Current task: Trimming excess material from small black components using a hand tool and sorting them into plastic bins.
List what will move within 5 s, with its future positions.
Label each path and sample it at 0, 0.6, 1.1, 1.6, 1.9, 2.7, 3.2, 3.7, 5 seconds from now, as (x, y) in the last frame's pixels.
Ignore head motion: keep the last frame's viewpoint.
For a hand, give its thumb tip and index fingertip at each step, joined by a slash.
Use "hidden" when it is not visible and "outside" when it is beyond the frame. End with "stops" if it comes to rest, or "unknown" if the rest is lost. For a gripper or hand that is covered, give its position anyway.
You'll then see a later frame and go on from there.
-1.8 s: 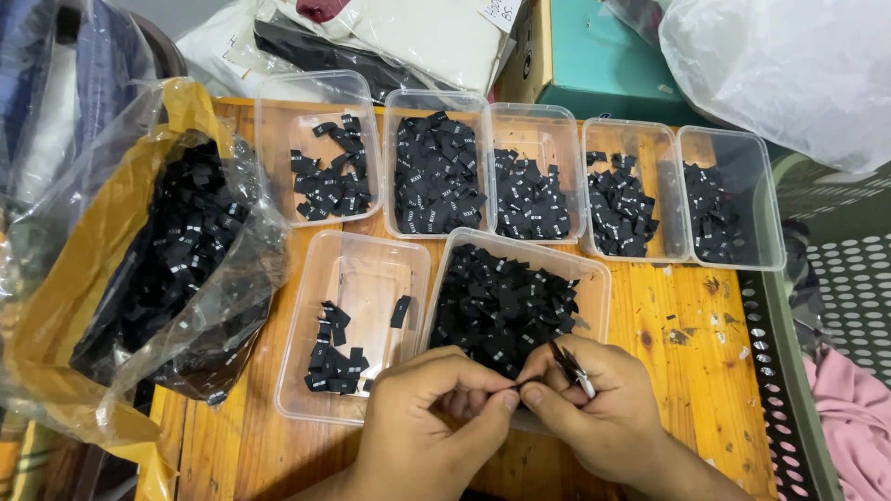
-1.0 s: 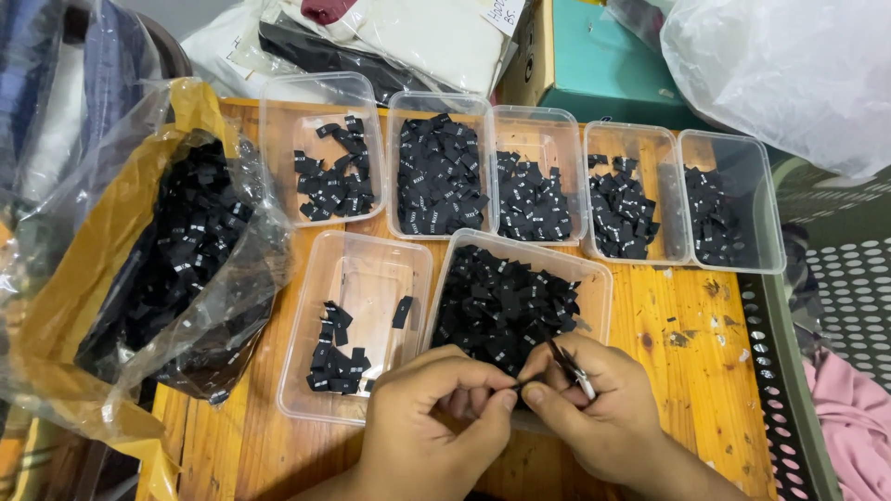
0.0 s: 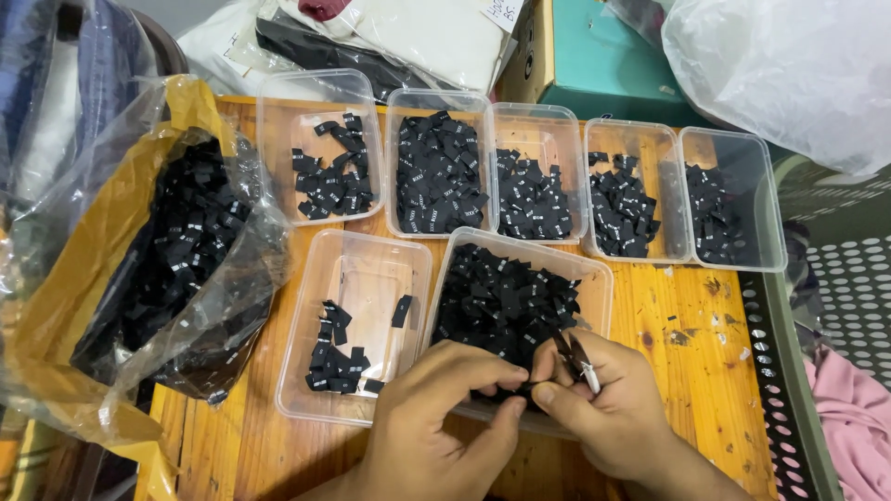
thread snips: (579, 363) (577, 360) (575, 356) (574, 353) (575, 355) (574, 366) (576, 387) (570, 365) (571, 354)
small black fabric label: (525, 387) (517, 380) (514, 376) (513, 371) (514, 371) (515, 373) (512, 374) (518, 374) (521, 374)
left hand: (514, 399)/(522, 379) (502, 388)/(510, 369) (514, 389)/(512, 373) (504, 384)/(503, 363) (503, 377)/(502, 364) (505, 376)/(510, 359) (502, 379)/(490, 345) (510, 383)/(516, 355) (523, 400)/(518, 366)
right hand: (535, 384)/(538, 384) (531, 383)/(525, 369) (525, 377)/(526, 375) (525, 371)/(527, 370) (523, 374)/(524, 366) (530, 377)/(530, 370) (523, 386)/(518, 364) (522, 380)/(527, 376) (531, 377)/(543, 385)

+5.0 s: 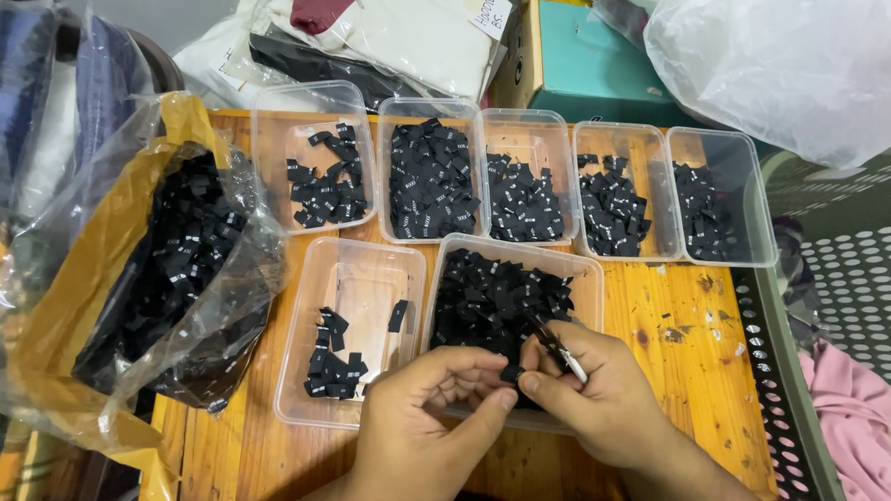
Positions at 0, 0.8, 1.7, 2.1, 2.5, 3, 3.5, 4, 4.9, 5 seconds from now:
right hand: (521, 375)/(533, 383) (519, 381)/(513, 361) (515, 379)/(525, 384) (515, 375)/(514, 374) (531, 371)/(522, 360) (525, 380)/(518, 367) (527, 379)/(511, 372) (529, 380)/(511, 367) (525, 376)/(521, 373) (525, 375)/(522, 374)

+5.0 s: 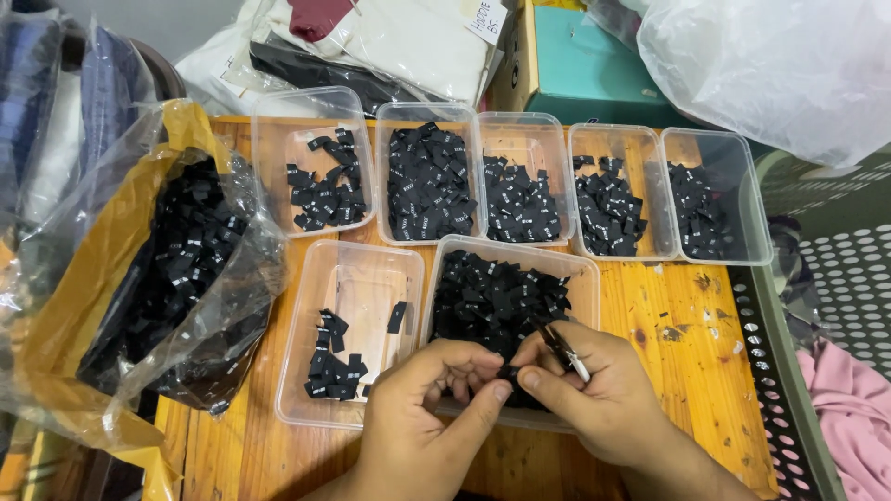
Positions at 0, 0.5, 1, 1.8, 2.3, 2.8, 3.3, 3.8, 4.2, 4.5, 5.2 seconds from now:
thread snips: (564, 351) (565, 357) (562, 359) (557, 365) (558, 362) (559, 359) (558, 361) (566, 361) (564, 366) (562, 369) (574, 366)
left hand: (503, 384)/(501, 360) (492, 387)/(495, 354) (493, 386)/(498, 356) (503, 384)/(510, 341) (498, 380)/(504, 367) (499, 385)/(508, 367) (496, 381)/(498, 374) (497, 384)/(501, 373) (504, 390)/(495, 355) stops
right hand: (522, 372)/(519, 371) (524, 378)/(515, 367) (518, 380)/(520, 379) (521, 372)/(515, 366) (508, 385)/(520, 378) (512, 380)/(519, 378) (512, 384)/(509, 372) (517, 380)/(520, 376) (517, 382)/(517, 376) (513, 385)/(514, 379) (522, 378)/(528, 377)

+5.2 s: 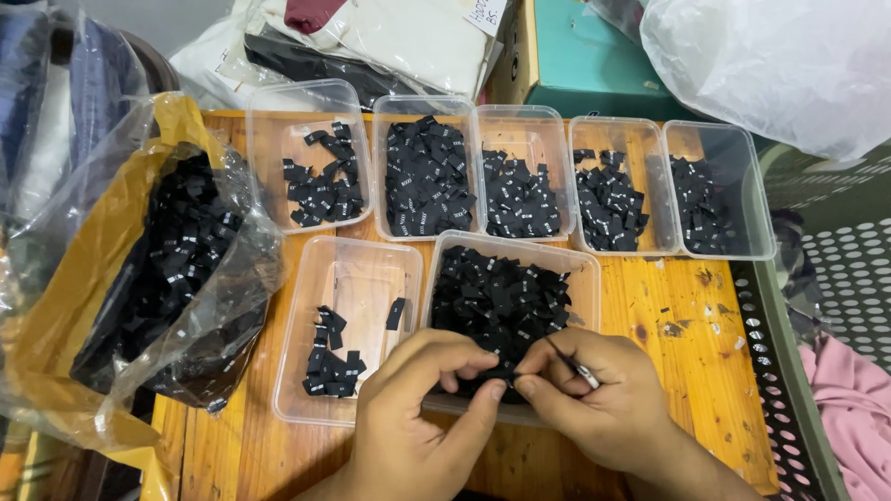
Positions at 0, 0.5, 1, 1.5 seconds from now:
thread snips: (574, 365) (552, 418) (558, 361) (557, 358)
left hand: (494, 380)/(495, 360) (494, 382)/(485, 356) (489, 380)/(477, 339) (491, 376)/(476, 347)
right hand: (521, 377)/(527, 375) (500, 386)/(508, 373) (513, 377)/(513, 370) (508, 382)/(515, 377)

